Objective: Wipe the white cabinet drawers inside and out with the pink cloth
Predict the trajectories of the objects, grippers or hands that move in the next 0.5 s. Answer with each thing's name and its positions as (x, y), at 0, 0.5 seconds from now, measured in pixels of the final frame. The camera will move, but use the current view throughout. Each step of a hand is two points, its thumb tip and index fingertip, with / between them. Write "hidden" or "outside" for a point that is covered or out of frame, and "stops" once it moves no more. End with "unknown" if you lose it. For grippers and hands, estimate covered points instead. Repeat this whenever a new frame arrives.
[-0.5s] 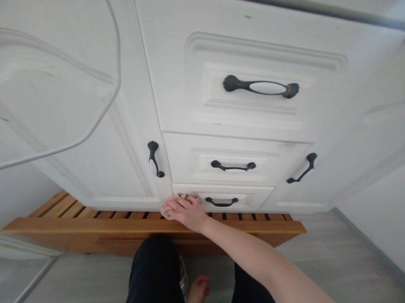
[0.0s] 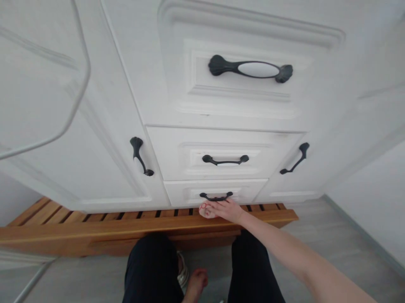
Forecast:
pink cloth: (208, 210) (248, 204)
right hand: (214, 209)/(207, 208) (255, 206)/(246, 205)

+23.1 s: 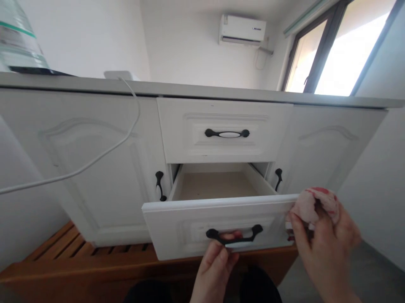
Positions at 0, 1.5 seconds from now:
pink cloth: (315, 207) (191, 221)
white drawer with black handle: (233, 229) (226, 193)
left hand: (225, 247)/(227, 235) (225, 211)/(224, 199)
right hand: (295, 215)/(310, 196) (162, 233)/(156, 237)

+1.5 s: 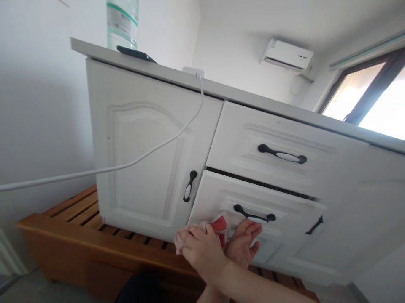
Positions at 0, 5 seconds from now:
pink cloth: (210, 231) (277, 236)
white drawer with black handle: (254, 214) (248, 200)
right hand: (180, 234)/(173, 236) (287, 250)/(277, 237)

